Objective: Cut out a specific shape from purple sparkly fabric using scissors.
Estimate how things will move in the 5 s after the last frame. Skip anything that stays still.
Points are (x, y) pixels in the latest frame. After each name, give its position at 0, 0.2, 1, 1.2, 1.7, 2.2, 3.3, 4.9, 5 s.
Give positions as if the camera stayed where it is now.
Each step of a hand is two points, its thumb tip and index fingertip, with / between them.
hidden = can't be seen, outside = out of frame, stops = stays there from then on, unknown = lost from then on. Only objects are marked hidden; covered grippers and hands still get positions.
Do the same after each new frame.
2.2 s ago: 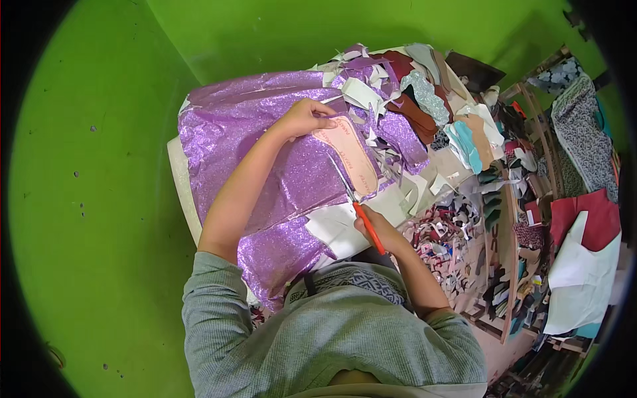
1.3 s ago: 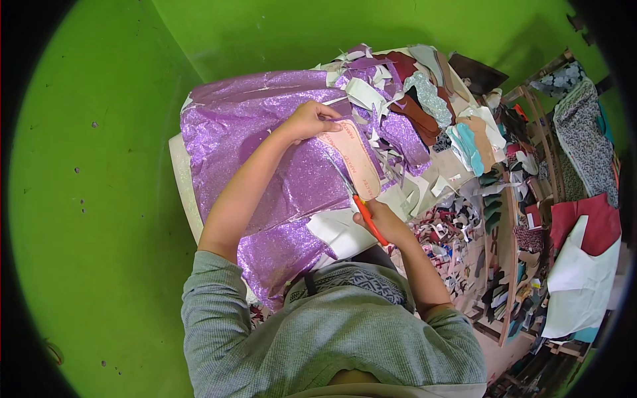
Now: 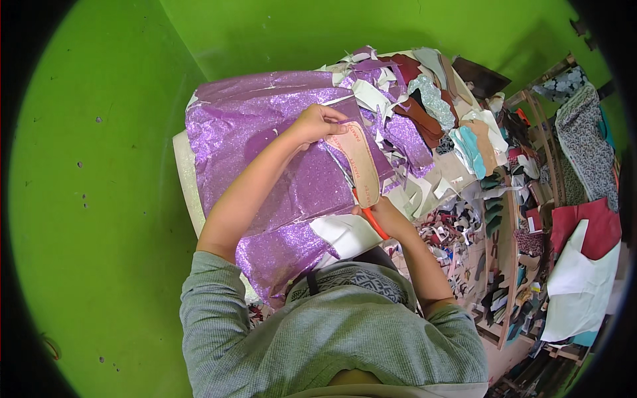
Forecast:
scissors with orange and yellow handles: (355, 191) (355, 191) (350, 187) (351, 185) (348, 182) (345, 179) (348, 191) (398, 219) (398, 219)
pink insole-shaped template: (359, 160) (359, 159) (361, 160) (363, 160) (364, 157) (365, 152) (362, 142) (355, 158) (356, 157)
left hand: (345, 130)/(347, 123) (347, 129)/(349, 122) (343, 129)/(344, 124) (346, 131)/(348, 126) (342, 131)/(343, 125) (340, 127)/(342, 122) (337, 124)/(333, 117) (332, 133)/(315, 121) (330, 133)/(312, 122)
right hand: (353, 211)/(355, 204) (352, 211)/(356, 201) (348, 201)/(350, 197) (346, 203)/(351, 203) (347, 204)/(356, 193) (344, 195)/(357, 186) (340, 211)/(364, 197) (372, 176)/(369, 154) (375, 173)/(373, 150)

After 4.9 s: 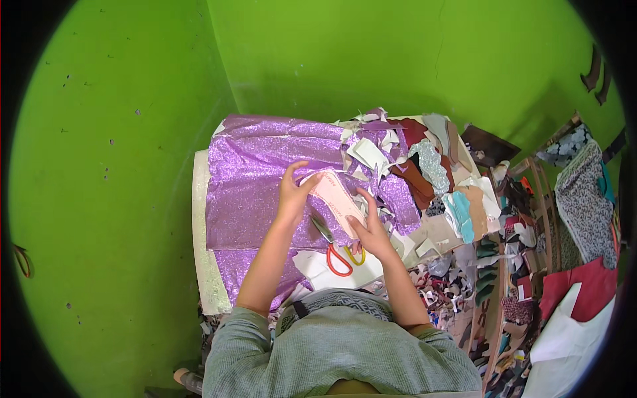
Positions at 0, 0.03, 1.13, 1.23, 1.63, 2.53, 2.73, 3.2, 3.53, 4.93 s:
pink insole-shaped template: (338, 202) (339, 201) (326, 205) (321, 208) (313, 212) (310, 213) (309, 213) (302, 213) (298, 218) (302, 221)
small purple sparkly fabric piece: (336, 204) (337, 203) (324, 208) (319, 211) (312, 214) (309, 215) (309, 215) (302, 216) (298, 221) (301, 225)
left hand: (322, 177)/(311, 165) (320, 177)/(309, 165) (309, 202)/(289, 189) (308, 203)/(285, 190) (296, 208)/(275, 196) (310, 213)/(305, 208) (318, 218)/(311, 214) (306, 218)/(301, 214) (303, 220)/(303, 213) (313, 225)/(304, 217)
right hand: (349, 219)/(352, 201) (352, 217)/(355, 198) (346, 217)/(340, 200) (344, 219)/(336, 203) (347, 234)/(334, 210) (344, 228)/(340, 213) (343, 226)/(340, 215) (342, 221)/(341, 207) (334, 231)/(337, 209) (331, 239)/(336, 211)

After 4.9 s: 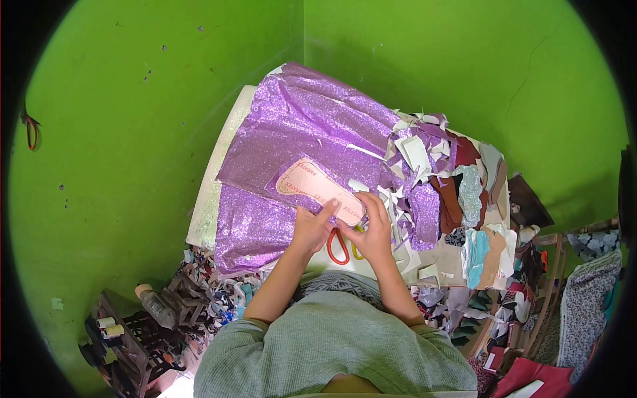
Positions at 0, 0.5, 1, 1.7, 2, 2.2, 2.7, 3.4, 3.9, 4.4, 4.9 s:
scissors with orange and yellow handles: (338, 238) (338, 238) (338, 238) (338, 238) (338, 238) (338, 238) (338, 238) (338, 238) (341, 225) (358, 215) (389, 198)
pink insole-shaped template: (320, 190) (321, 191) (319, 191) (332, 191) (336, 192) (337, 193) (336, 192) (325, 197) (297, 189) (290, 188) (322, 194)
small purple sparkly fabric piece: (318, 193) (319, 194) (318, 194) (331, 194) (335, 195) (336, 196) (335, 195) (325, 200) (298, 192) (292, 192) (321, 197)
left hand: (330, 198)/(325, 187) (338, 204)/(330, 191) (335, 201)/(332, 190) (325, 191)/(326, 183) (323, 193)/(316, 174) (322, 196)/(326, 185) (327, 199)/(330, 188) (343, 206)/(343, 211) (317, 194)/(317, 191) (310, 194)/(311, 192) (341, 215)/(339, 209)
right hand: (342, 221)/(360, 194) (358, 210)/(353, 211) (361, 213)/(355, 219) (372, 208)/(368, 215) (380, 206)/(372, 214) (381, 207)/(372, 217) (379, 209)/(372, 218) (373, 210)/(368, 215) (336, 240)/(356, 229) (357, 232)/(359, 225) (363, 216)/(372, 205)

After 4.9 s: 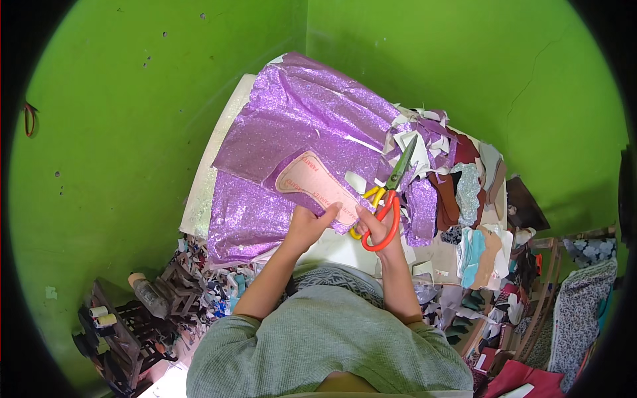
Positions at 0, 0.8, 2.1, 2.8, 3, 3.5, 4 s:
scissors with orange and yellow handles: (389, 189) (363, 218) (364, 231) stops
pink insole-shaped template: (318, 185) (286, 167) (295, 186) (290, 186) (288, 186) (285, 187) (285, 193)
small purple sparkly fabric piece: (317, 188) (286, 170) (293, 189) (288, 189) (286, 189) (283, 190) (283, 197)
left hand: (337, 207)/(335, 201) (324, 176)/(316, 173) (333, 189)/(295, 160) (333, 191)/(297, 161) (329, 190)/(291, 162) (325, 189)/(284, 161) (326, 192)/(284, 167)
right hand: (359, 209)/(369, 197) (359, 245)/(360, 227) (368, 240)/(354, 250) (368, 249)/(354, 250) (370, 255)/(353, 250) (361, 243)/(350, 249) (363, 253)/(352, 249)

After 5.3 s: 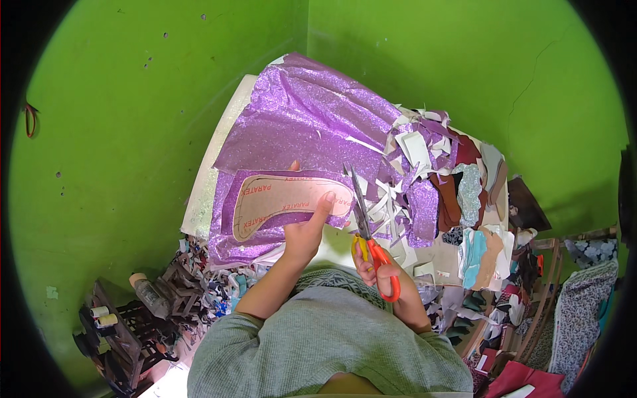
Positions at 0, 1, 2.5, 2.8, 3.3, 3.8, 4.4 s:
pink insole-shaped template: (290, 197) (295, 174) (304, 185) (301, 184) (308, 188) (319, 185) (326, 186)
small purple sparkly fabric piece: (288, 201) (293, 177) (301, 188) (298, 187) (305, 190) (316, 187) (322, 187)
left hand: (330, 197)/(295, 168) (332, 200)/(312, 158) (334, 215)/(320, 170) (331, 219)/(324, 190) (333, 225)/(331, 205) (337, 213)/(325, 191) (339, 208)/(325, 180)
right hand: (375, 257)/(357, 259) (380, 264)/(367, 259) (372, 270)/(368, 266) (372, 273)/(369, 269) (369, 271)/(366, 267) (369, 268)/(365, 263) (372, 267)/(364, 257)

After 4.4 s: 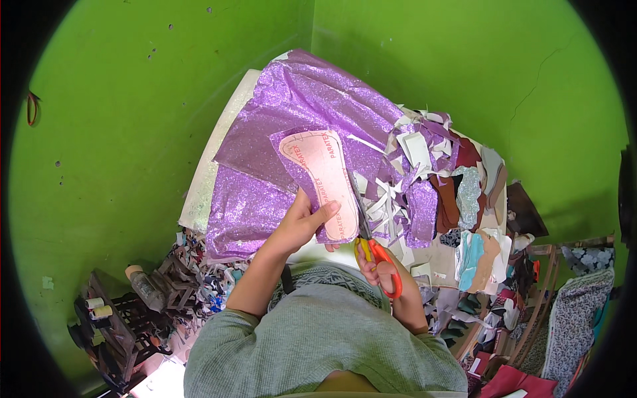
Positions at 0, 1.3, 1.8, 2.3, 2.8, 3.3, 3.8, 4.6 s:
scissors with orange and yellow handles: (365, 236) (364, 223) (357, 212) (362, 228) stops
pink insole-shaped template: (326, 182) (309, 171) (298, 167) (326, 183) (341, 206) (341, 208) (341, 205) (338, 203)
small purple sparkly fabric piece: (322, 183) (306, 173) (295, 169) (322, 184) (338, 205) (339, 207) (339, 204) (335, 202)
left hand: (340, 205)/(326, 176) (325, 191)/(326, 190) (314, 185)/(308, 180) (335, 202)/(332, 194) (342, 224)/(341, 213) (345, 220)/(346, 208) (347, 212)/(343, 192) (342, 203)/(342, 192)
right hand: (370, 265)/(362, 255) (362, 249)/(364, 239) (356, 230)/(369, 218) (360, 202)/(361, 197) (357, 199)/(350, 194) (354, 202)/(352, 205) (360, 200)/(352, 199) (356, 207)/(356, 200)

